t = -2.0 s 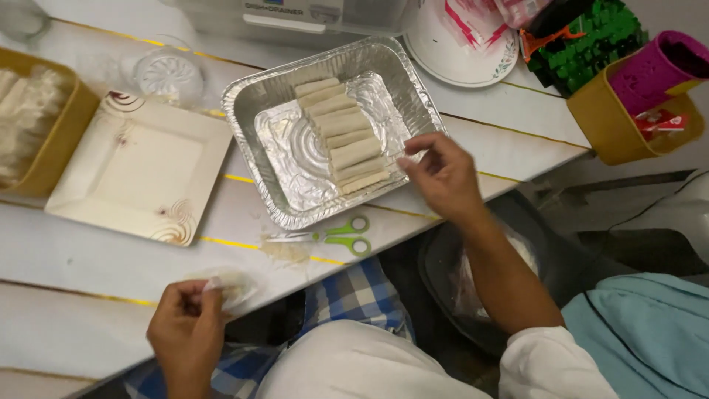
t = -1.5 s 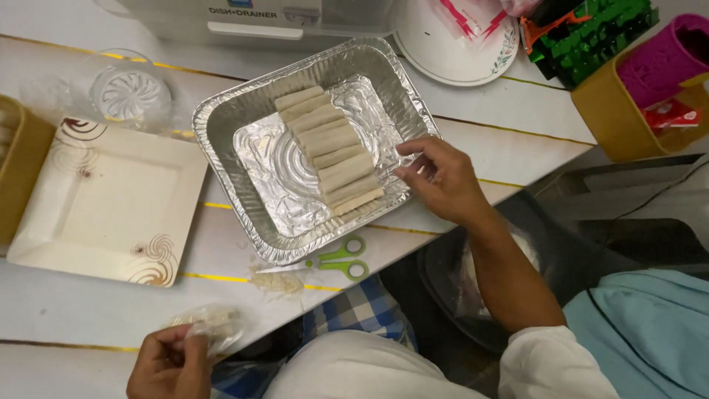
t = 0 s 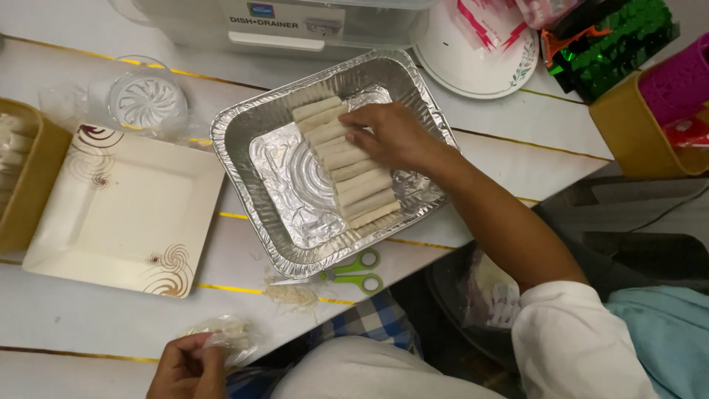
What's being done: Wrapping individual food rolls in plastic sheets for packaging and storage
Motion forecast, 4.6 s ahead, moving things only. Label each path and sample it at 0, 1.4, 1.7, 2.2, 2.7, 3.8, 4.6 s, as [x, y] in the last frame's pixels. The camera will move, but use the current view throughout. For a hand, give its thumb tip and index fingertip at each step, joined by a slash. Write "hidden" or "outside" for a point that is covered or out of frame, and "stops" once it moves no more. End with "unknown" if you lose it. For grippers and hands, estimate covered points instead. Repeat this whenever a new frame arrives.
small clear plastic bag of food rolls: [225, 337] [219, 342] [214, 345] [206, 371] [203, 391] [202, 377] [184, 390]
pale spring roll: [329, 131] [334, 147] [298, 324] [277, 372] [271, 376] [223, 363] [195, 376]
left hand: [219, 343]/[216, 340] [213, 350]/[209, 348] [208, 354]/[206, 354] [221, 394]/[215, 395] outside outside outside
right hand: [347, 137]/[339, 118] [341, 160]/[345, 146] [303, 341]/[294, 321] [277, 397]/[274, 380] outside/[265, 388] [258, 368]/[256, 350] [235, 383]/[234, 360]

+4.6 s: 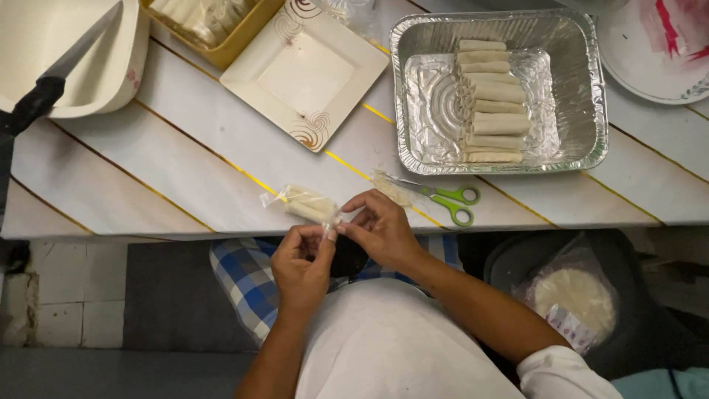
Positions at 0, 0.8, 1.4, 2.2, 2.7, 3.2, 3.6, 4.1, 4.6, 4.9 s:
small clear plastic bag of food rolls: [306, 206] [310, 217] [312, 207] [319, 176] [300, 170] [269, 173] [264, 174] [268, 181] [266, 186] [267, 195]
left hand: [331, 233]/[325, 232] [327, 250]/[324, 247] [327, 219]/[325, 217] [310, 154]/[306, 150] [280, 148]/[276, 146] [245, 152]/[238, 151] [239, 151]/[231, 149] [239, 153]/[234, 155] [240, 164]/[236, 169] [239, 187]/[234, 186]
right hand: [339, 225]/[344, 208] [341, 227]/[337, 214] [333, 221]/[331, 209] [340, 162]/[341, 152] [316, 203]/[317, 153] [286, 195]/[288, 168] [295, 198]/[288, 171] [305, 207]/[300, 180] [300, 208]/[287, 188] [296, 207]/[287, 184]

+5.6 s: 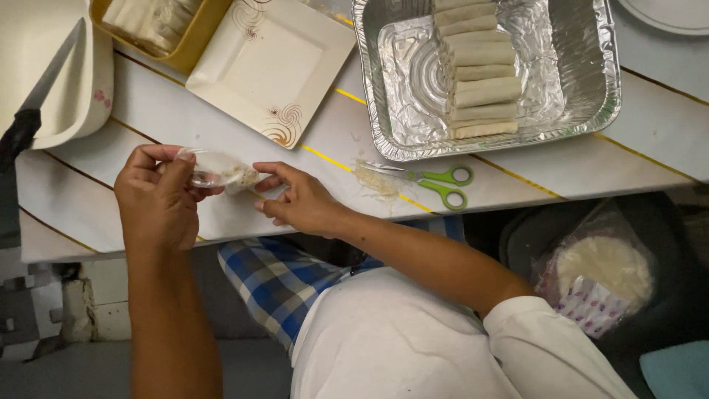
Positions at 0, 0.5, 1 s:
small clear plastic bag of food rolls: [222, 173] [220, 176] [254, 197]
left hand: [188, 154]/[177, 160] [192, 158]/[184, 163] [250, 208]/[244, 205]
right hand: [256, 204]/[252, 168] [258, 196]/[250, 170] [293, 210]/[275, 172]

